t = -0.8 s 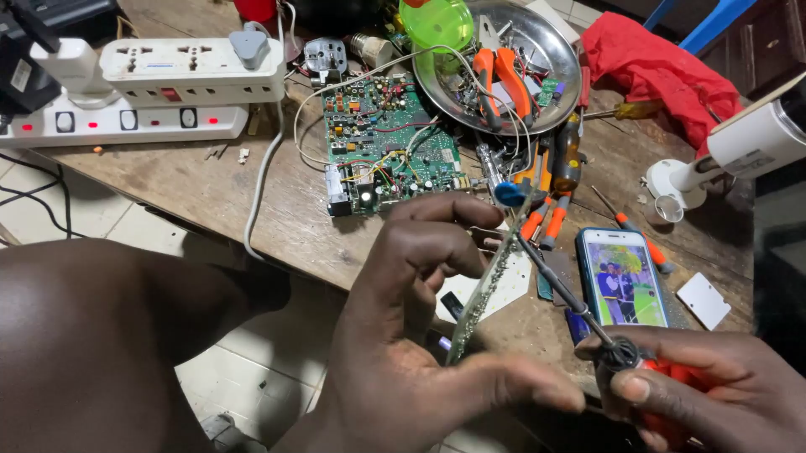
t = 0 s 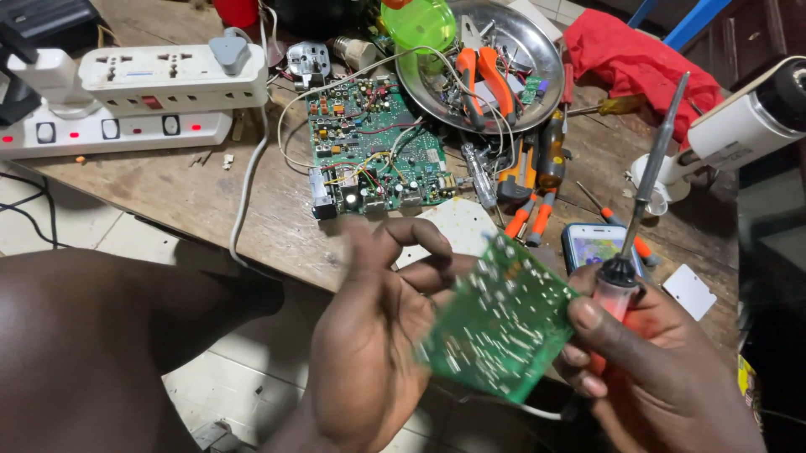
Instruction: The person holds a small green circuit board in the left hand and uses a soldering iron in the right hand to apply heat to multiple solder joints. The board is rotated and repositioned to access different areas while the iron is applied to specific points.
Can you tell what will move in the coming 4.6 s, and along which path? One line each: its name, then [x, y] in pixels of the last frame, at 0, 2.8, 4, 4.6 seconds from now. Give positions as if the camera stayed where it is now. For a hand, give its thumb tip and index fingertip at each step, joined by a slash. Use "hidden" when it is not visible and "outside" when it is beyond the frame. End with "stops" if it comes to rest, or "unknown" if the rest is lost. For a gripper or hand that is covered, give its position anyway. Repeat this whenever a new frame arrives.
small green circuit board: [499, 320] [496, 431] [547, 399] [521, 319]
orange-handled soldering iron: [620, 264] [574, 290] [598, 283] [631, 237]
left hand: [356, 227]/[439, 249] [526, 413]/[547, 420] [533, 407]/[535, 397] [491, 303]/[525, 276]
right hand: [572, 312]/[576, 295] [544, 360]/[540, 348] [550, 355]/[556, 321] [581, 280]/[585, 278]

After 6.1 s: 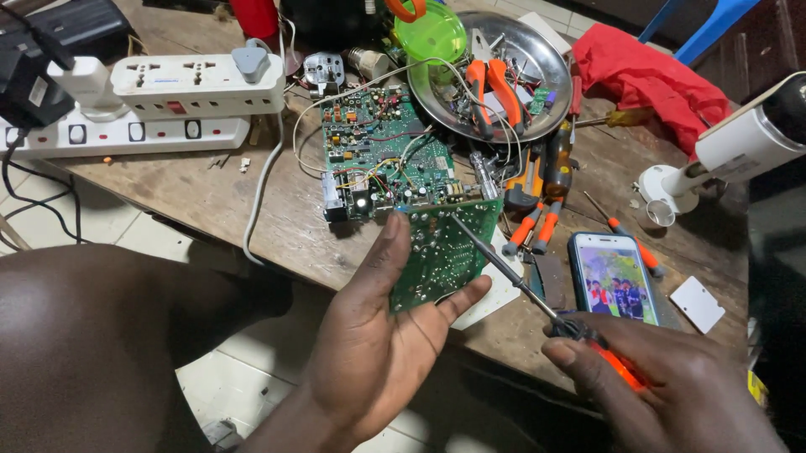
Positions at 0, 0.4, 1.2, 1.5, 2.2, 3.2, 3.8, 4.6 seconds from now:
small green circuit board: [443, 252] [443, 251] [433, 252] [433, 255] [451, 263] [457, 266] stops
orange-handled soldering iron: [563, 326] [565, 325] [559, 327] [564, 326] [618, 342] stops
left hand: [397, 223]/[421, 211] [403, 227]/[432, 203] [410, 231]/[426, 201] [419, 236]/[431, 207] [495, 308]/[483, 252] [497, 306]/[487, 247] [495, 305]/[490, 231] [495, 301]/[489, 232]
right hand: [553, 355]/[551, 345] [557, 360]/[556, 338] [549, 359]/[555, 328] [555, 360]/[556, 327] [611, 376]/[590, 336] [612, 374]/[593, 331] [609, 371]/[591, 334] [606, 370]/[589, 334]

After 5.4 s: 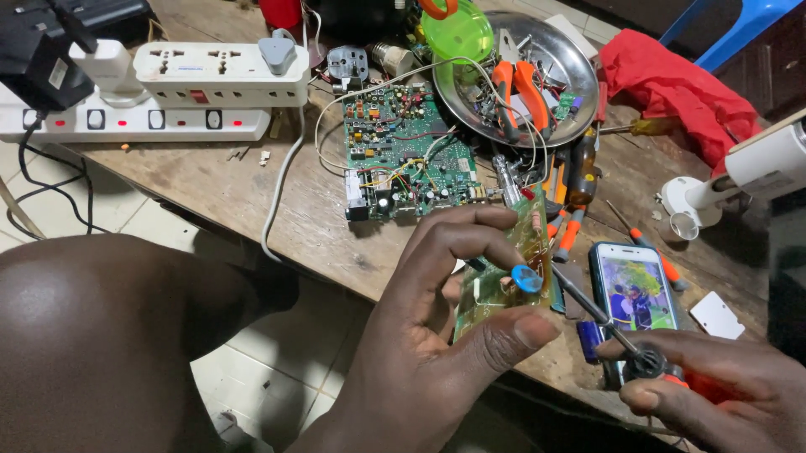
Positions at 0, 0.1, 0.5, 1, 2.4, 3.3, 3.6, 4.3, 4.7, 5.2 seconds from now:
small green circuit board: [504, 279] [503, 279] [505, 280] [505, 271] [507, 269] [505, 276] [499, 274] [503, 254] [498, 269] [488, 261]
left hand: [540, 318]/[519, 263] [541, 318]/[518, 257] [543, 317]/[519, 259] [545, 317]/[532, 240] [542, 309]/[524, 214] [449, 240]/[502, 240] [441, 236]/[505, 228] [492, 269]/[511, 227] [540, 316]/[516, 240] [512, 286]/[507, 228]
right hand: [623, 381]/[604, 341] [623, 380]/[604, 342] [624, 383]/[605, 345] [626, 383]/[605, 346] [622, 379]/[603, 344] [614, 376]/[597, 341] [605, 383]/[596, 342] [610, 387]/[604, 346] [635, 386]/[612, 362] [614, 375]/[594, 346]

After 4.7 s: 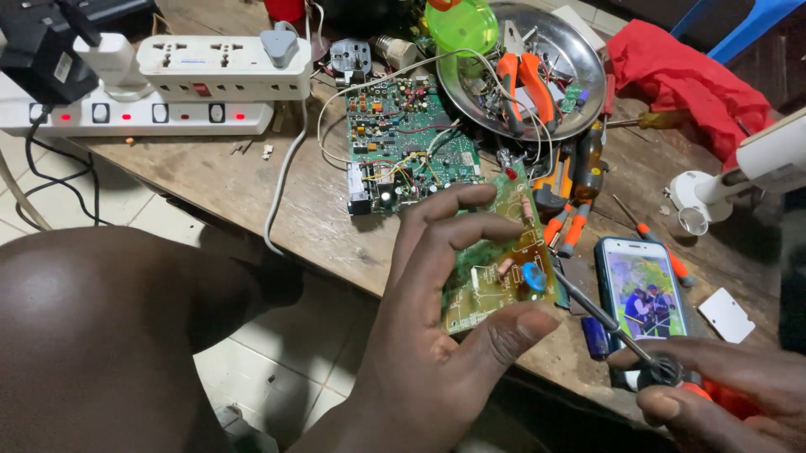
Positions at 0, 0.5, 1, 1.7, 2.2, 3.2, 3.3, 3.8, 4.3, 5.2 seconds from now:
small green circuit board: [501, 262] [492, 254] [506, 248] [500, 270] [506, 275] [502, 277] [501, 278] [488, 277] stops
orange-handled soldering iron: [655, 366] [637, 351] [626, 346] [623, 345] [625, 345] stops
left hand: [544, 310]/[520, 233] [515, 279]/[511, 221] [481, 255]/[503, 219] [467, 247]/[485, 247] [437, 230]/[524, 235] [466, 244]/[509, 234] [469, 246]/[511, 234] [469, 248]/[497, 231] stops
right hand: [642, 384]/[619, 360] [621, 373]/[600, 344] [611, 368]/[593, 340] [601, 373]/[596, 335] [608, 373]/[604, 337] [608, 374]/[610, 339] [608, 376]/[618, 334] [609, 378]/[623, 340] [615, 378]/[618, 343] [612, 381]/[625, 336]

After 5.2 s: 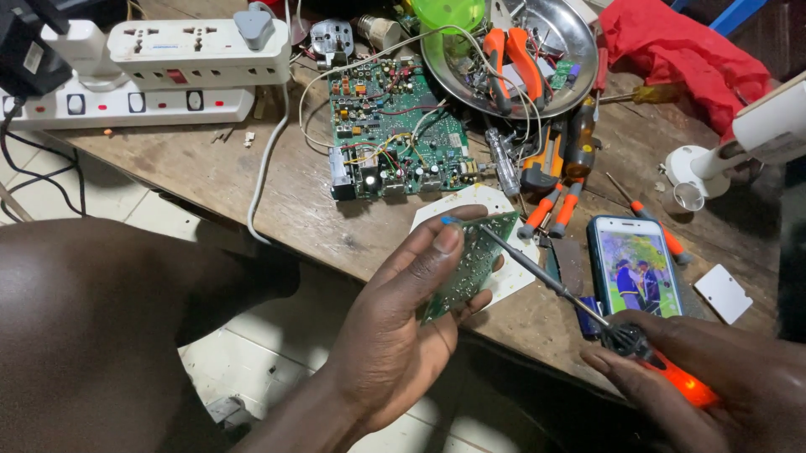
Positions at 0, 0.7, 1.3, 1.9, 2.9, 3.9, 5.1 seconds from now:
small green circuit board: [470, 267] [480, 274] [482, 273] [491, 278] [494, 283] [496, 286] [498, 288]
orange-handled soldering iron: [620, 335] [628, 344] [635, 339] [643, 338] [651, 341] [653, 341] [657, 345]
left hand: [453, 236]/[479, 214] [453, 240]/[485, 232] [443, 237]/[507, 249] [452, 237]/[509, 245] [455, 240]/[517, 247] [457, 238]/[524, 252] [458, 238]/[523, 252]
right hand: [602, 367]/[616, 320] [642, 393]/[625, 327] [648, 378]/[635, 330] [616, 354]/[637, 333] [653, 369]/[621, 345] [653, 373]/[625, 351] [614, 387]/[594, 339]

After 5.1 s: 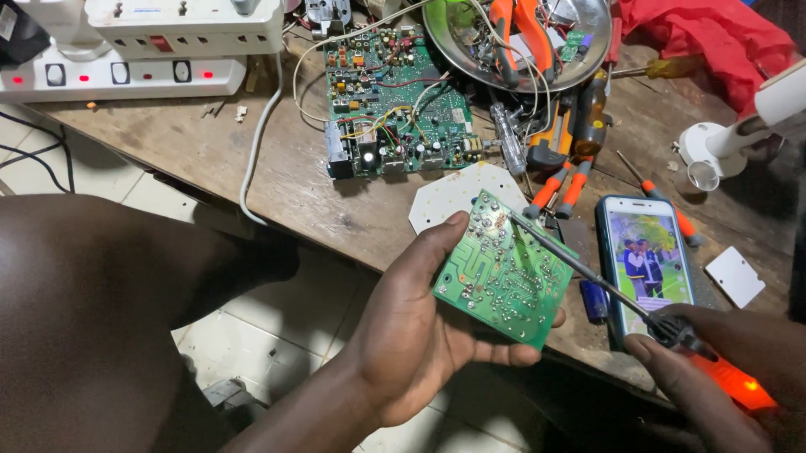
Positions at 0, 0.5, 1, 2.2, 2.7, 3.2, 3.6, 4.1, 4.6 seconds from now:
right hand: [620, 372]/[599, 324] [606, 383]/[579, 338] [570, 348]/[531, 328] [601, 318]/[574, 302] [580, 379]/[560, 352] [659, 370]/[636, 337] [734, 367]/[652, 330] [655, 252]/[567, 257] [622, 289]/[606, 297]

